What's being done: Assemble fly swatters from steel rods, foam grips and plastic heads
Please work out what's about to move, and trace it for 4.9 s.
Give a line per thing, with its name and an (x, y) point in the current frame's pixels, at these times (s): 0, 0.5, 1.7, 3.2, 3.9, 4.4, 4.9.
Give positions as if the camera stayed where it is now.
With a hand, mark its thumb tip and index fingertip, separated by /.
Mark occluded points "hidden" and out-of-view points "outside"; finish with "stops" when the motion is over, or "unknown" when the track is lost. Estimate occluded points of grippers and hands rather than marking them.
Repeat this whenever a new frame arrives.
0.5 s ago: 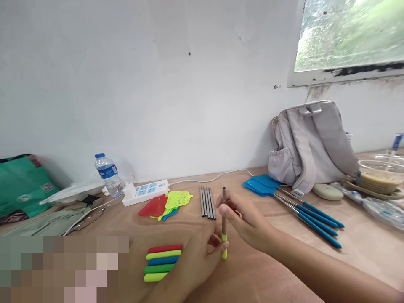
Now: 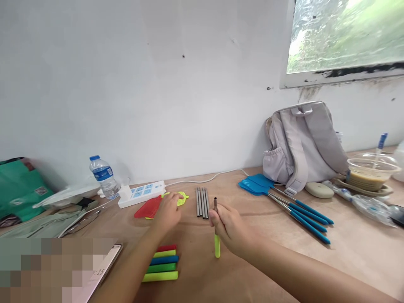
yellow foam grip: (217, 246) (242, 250) (280, 194) (304, 222) stops
steel rod: (216, 215) (223, 209) (218, 221) hidden (275, 200) stops
yellow swatter head: (178, 198) (184, 191) (196, 251) (257, 184) stops
yellow foam grip: (160, 276) (160, 276) (160, 276) (160, 276) (172, 290) (201, 254) (207, 259)
steel rod: (208, 203) (208, 203) (208, 203) (208, 203) (209, 203) (223, 202) (200, 207)
left hand: (178, 210)/(185, 201) (179, 194)/(183, 191) (206, 227)/(195, 228) unknown
right hand: (210, 212)/(214, 226) (213, 211)/(215, 221) (225, 230)/(229, 229) (241, 201)/(240, 200) (217, 213)/(219, 213) (226, 203)/(226, 197) (201, 232)/(202, 224)

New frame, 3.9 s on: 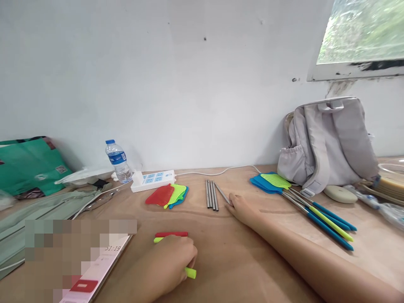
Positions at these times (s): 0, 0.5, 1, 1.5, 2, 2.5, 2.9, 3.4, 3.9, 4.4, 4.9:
yellow foam grip: (188, 273) (220, 243) (225, 248) (224, 246) (226, 249) (226, 248) (225, 250) (224, 251) hidden hidden hidden
steel rod: (222, 194) (237, 195) (226, 196) (224, 201) (229, 216) (230, 213) (230, 216) (226, 217) (229, 204) (233, 204) (234, 202)
yellow swatter head: (177, 193) (177, 193) (177, 193) (177, 193) (177, 193) (178, 196) (175, 196) (174, 170) (172, 195) (180, 204) (181, 204)
green swatter head: (182, 195) (182, 195) (182, 195) (182, 195) (182, 195) (182, 195) (176, 203) (184, 206) stops
left hand: (185, 276)/(188, 275) (222, 236)/(224, 232) (226, 243)/(227, 239) (225, 242)/(225, 243) (192, 223)/(204, 218) (169, 213)/(177, 200) (168, 199)/(177, 191) (162, 181)/(164, 175) (168, 215)/(180, 218) (174, 223)/(196, 223) (174, 223)/(193, 228)
right hand: (228, 205)/(229, 205) (238, 197)/(237, 191) (221, 221)/(221, 214) (224, 218)/(223, 210) (220, 220)/(219, 233) (220, 219)/(220, 233) (220, 221)/(220, 236) (218, 222)/(217, 237) (225, 214)/(227, 220) (236, 209)/(230, 210) (239, 208)/(233, 207)

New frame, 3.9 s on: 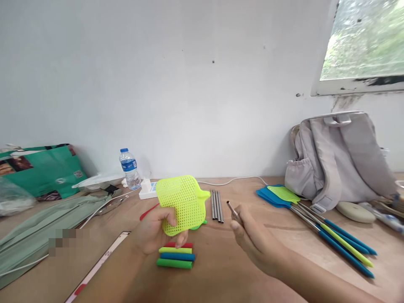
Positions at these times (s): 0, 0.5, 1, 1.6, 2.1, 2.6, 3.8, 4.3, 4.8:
yellow foam grip: hidden hidden hidden (311, 212) (302, 211) hidden (325, 244) stops
steel rod: (235, 215) (237, 213) (237, 212) (242, 214) (246, 213) hidden (295, 214) stops
yellow swatter head: (182, 203) (189, 211) (189, 212) (192, 218) (197, 217) hidden (271, 192) stops
green foam grip: (174, 263) (174, 263) (174, 263) (174, 263) (174, 263) (174, 263) (174, 263) (190, 263) (191, 266)
steel rod: (220, 206) (220, 206) (220, 206) (220, 206) (220, 206) (220, 206) (230, 204) (253, 192) (260, 198)
left hand: (177, 222)/(187, 226) (183, 231)/(203, 232) (182, 231)/(200, 237) (200, 215)/(202, 222) (206, 217)/(207, 219) (179, 204)/(177, 205) (177, 256)/(184, 260) (176, 269)/(191, 269) (183, 269)/(191, 278)
right hand: (231, 225)/(233, 232) (242, 221)/(237, 221) (245, 219)/(239, 219) (250, 221)/(238, 212) (250, 217)/(245, 220) unknown

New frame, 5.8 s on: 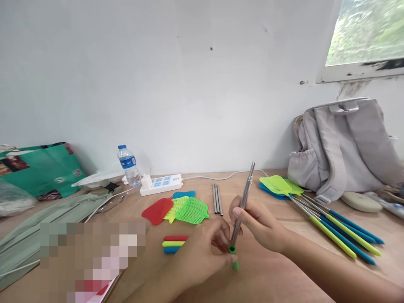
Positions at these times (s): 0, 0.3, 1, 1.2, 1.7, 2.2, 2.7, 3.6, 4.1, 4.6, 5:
green foam grip: (234, 258) (235, 257) (237, 255) (236, 253) (237, 252) (237, 252) (257, 235) (296, 203) (326, 221) (349, 235) (345, 233)
steel rod: (244, 203) (244, 212) (237, 214) (234, 215) (237, 217) (234, 218) (238, 200) (236, 224) (247, 232) (311, 205) (309, 203)
green swatter head: (193, 210) (193, 210) (193, 210) (193, 210) (197, 205) (197, 207) (175, 228) (188, 245) (200, 238) (284, 185) (284, 184)
left hand: (238, 264)/(235, 244) (238, 257)/(235, 253) (240, 251)/(235, 251) (238, 248)/(235, 248) (208, 221)/(215, 223) (187, 214)/(197, 211) (189, 196)/(179, 201) (206, 211)/(187, 217) (205, 207)/(195, 206) (172, 201)/(173, 201) (174, 243)/(184, 243)
right hand: (235, 210)/(237, 224) (232, 229)/(234, 239) (233, 210)/(247, 224) (228, 214)/(245, 223) (228, 217)/(241, 230) (228, 221)/(238, 233) (241, 206)/(233, 208) (238, 229)/(228, 222) (258, 230)/(237, 224) (292, 196)/(287, 201) (230, 214)/(225, 213)

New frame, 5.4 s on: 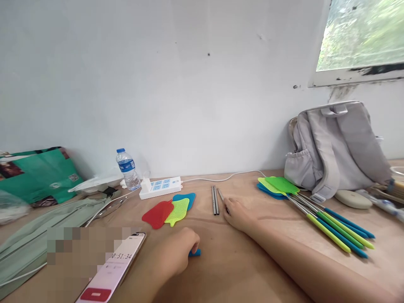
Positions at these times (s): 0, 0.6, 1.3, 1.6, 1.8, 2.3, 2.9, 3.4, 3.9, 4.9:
blue foam grip: (194, 252) (198, 267) (238, 255) (244, 254) (247, 259) (258, 252) (283, 239) (259, 230) (264, 245) (275, 252)
steel rod: (223, 199) (245, 201) (249, 207) (238, 215) (234, 223) (248, 211) (265, 210) (246, 208) (242, 213) (245, 220)
blue swatter head: (186, 200) (186, 200) (186, 200) (186, 200) (186, 200) (185, 189) (184, 175) (220, 172) (216, 174) (232, 170)
left hand: (181, 261)/(192, 258) (189, 272)/(200, 270) (237, 253)/(239, 245) (216, 230)/(217, 227) (195, 203)/(191, 194) (195, 193)/(192, 189) (177, 178)/(178, 172) (212, 176)/(209, 165) (212, 175)/(205, 167) (230, 181)/(217, 169)
right hand: (226, 210)/(225, 210) (242, 202)/(243, 202) (237, 221)/(234, 231) (234, 234)/(229, 240) (232, 242)/(225, 250) (237, 233)/(235, 242) (251, 208)/(247, 224) (241, 217)/(241, 231) (237, 225)/(240, 234) (239, 229)/(241, 237)

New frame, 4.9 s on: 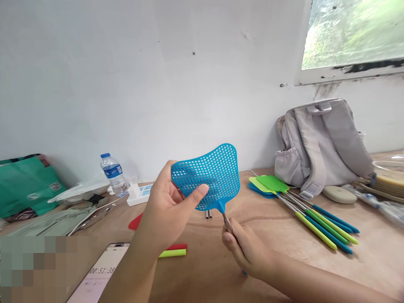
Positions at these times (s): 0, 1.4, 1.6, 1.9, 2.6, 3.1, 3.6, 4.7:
blue foam grip: hidden hidden (323, 263) (300, 248) stops
steel rod: (229, 226) hidden (277, 208) (275, 215) stops
blue swatter head: (208, 177) hidden (259, 190) (250, 194) stops
yellow foam grip: (173, 252) (173, 252) (173, 252) (173, 252) (182, 255) (185, 284) (210, 242) (211, 247)
steel rod: (210, 214) (210, 214) (210, 214) (210, 214) (207, 206) (211, 205) (213, 190) (209, 220)
left hand: (209, 188)/(195, 176) (164, 185)/(160, 188) (155, 192)/(153, 195) (165, 238)/(173, 236) (175, 261)/(183, 257) (190, 286)/(200, 275) (207, 241)/(210, 235) (165, 240)/(166, 230)

